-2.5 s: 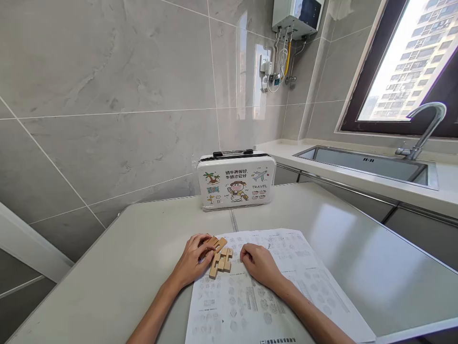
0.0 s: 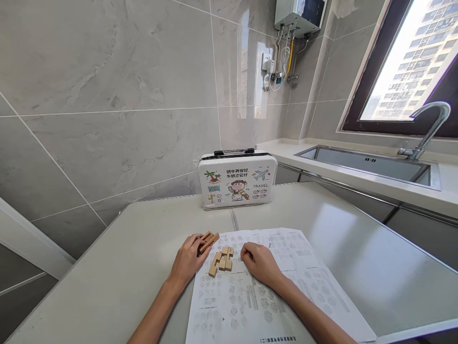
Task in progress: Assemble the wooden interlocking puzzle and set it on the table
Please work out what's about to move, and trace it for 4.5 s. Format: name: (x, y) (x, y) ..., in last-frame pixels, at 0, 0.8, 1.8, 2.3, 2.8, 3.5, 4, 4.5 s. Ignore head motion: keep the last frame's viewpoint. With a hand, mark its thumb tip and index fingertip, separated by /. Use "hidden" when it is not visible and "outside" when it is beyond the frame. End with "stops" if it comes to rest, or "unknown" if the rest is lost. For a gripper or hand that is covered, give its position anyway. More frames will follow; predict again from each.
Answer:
dark wooden slotted puzzle pieces: (208, 241) (208, 241) (209, 241) (208, 240) (208, 239) (225, 240) (235, 248) (236, 243)
left hand: (209, 246)/(208, 243) (209, 246)/(208, 243) (205, 247)/(207, 246) (204, 246)/(206, 242) (204, 245)/(206, 239) (219, 250)/(223, 241) (228, 258)/(235, 247) (219, 246)/(222, 239)
right hand: (249, 256)/(244, 261) (249, 255)/(244, 261) (250, 256)/(244, 261) (250, 256)/(244, 261) (250, 256)/(244, 261) (237, 254)/(233, 234) (238, 252)/(230, 248) (244, 237)/(241, 242)

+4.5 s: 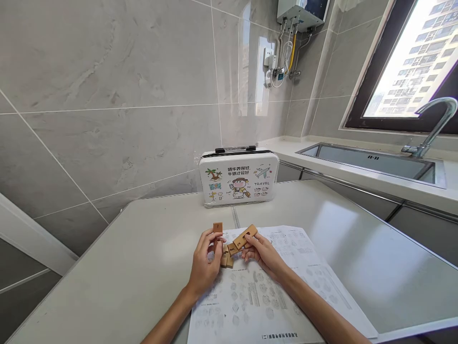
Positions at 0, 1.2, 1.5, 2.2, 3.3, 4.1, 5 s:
dark wooden slotted puzzle pieces: (238, 240) (238, 251) (236, 248) (227, 236) (228, 237) (236, 244) (234, 242)
left hand: (220, 243)/(223, 237) (233, 250)/(233, 254) (234, 251)/(232, 260) (223, 248)/(224, 247) (224, 248)/(225, 246) (231, 257)/(234, 257) (227, 251)/(229, 249)
right hand: (245, 235)/(243, 239) (241, 244)/(239, 252) (241, 244)/(235, 249) (243, 242)/(241, 243) (242, 244)/(237, 237) (250, 231)/(238, 243) (242, 236)/(242, 255)

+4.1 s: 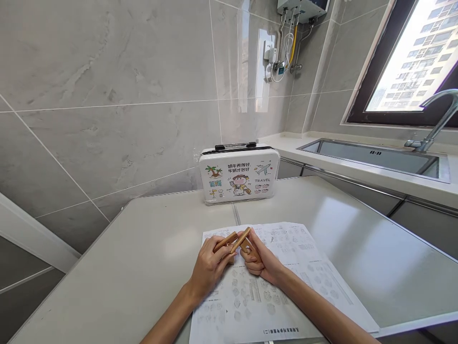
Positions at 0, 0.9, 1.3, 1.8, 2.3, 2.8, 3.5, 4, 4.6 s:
dark wooden slotted puzzle pieces: (237, 241) (234, 239) (229, 235) (229, 235) (230, 235) (231, 236) (235, 238) stops
left hand: (232, 253)/(235, 253) (227, 248)/(230, 246) (223, 245)/(226, 242) (222, 245)/(226, 242) (224, 246)/(228, 244) (225, 248)/(229, 247) (229, 252)/(232, 251) (228, 253)/(233, 249) (225, 250)/(230, 241)
right hand: (250, 228)/(238, 240) (243, 233)/(242, 252) (241, 241)/(238, 252) stops

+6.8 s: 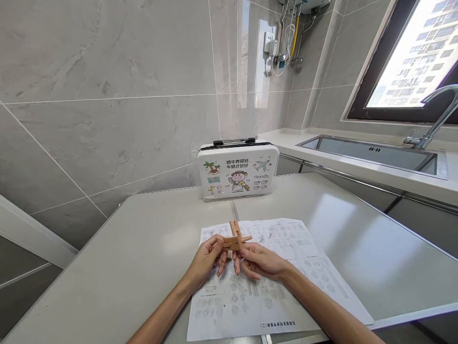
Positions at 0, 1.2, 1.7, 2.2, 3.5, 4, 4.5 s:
dark wooden slotted puzzle pieces: (235, 241) (235, 253) (260, 217) (283, 217) (289, 220) stops
left hand: (225, 239)/(226, 250) (228, 241)/(233, 247) (227, 244)/(229, 235) (234, 256)/(228, 234) (230, 269)/(225, 238) (222, 267)/(220, 238) (226, 259)/(222, 232)
right hand: (240, 249)/(236, 261) (233, 270)/(231, 281) (257, 218)/(252, 226) (276, 213)/(274, 219) (239, 238)/(242, 239) (232, 263)/(228, 254) (230, 263)/(229, 253)

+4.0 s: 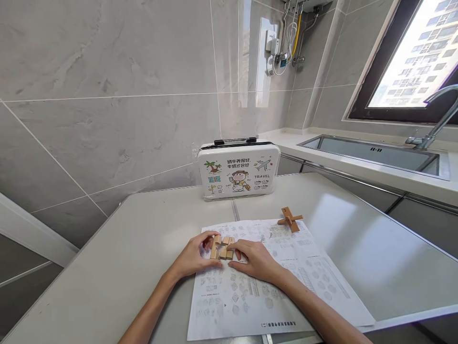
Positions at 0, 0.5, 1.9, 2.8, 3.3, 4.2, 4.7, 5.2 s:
light wooden interlocking puzzle pieces: (217, 247) (220, 244) (225, 244) (210, 229) (213, 231) (222, 237) (226, 244) (230, 249)
left hand: (222, 267)/(221, 237) (226, 258)/(222, 231) (235, 261)/(229, 234) (218, 235)/(213, 225) (223, 239)/(215, 226) (232, 253)/(223, 229) (236, 262)/(228, 234) (240, 270)/(234, 240)
right hand: (232, 263)/(228, 253) (231, 262)/(229, 253) (237, 247)/(233, 242) (233, 261)/(227, 242) (231, 271)/(227, 259) (241, 236)/(241, 235) (239, 243)/(238, 239) (239, 248)/(236, 241)

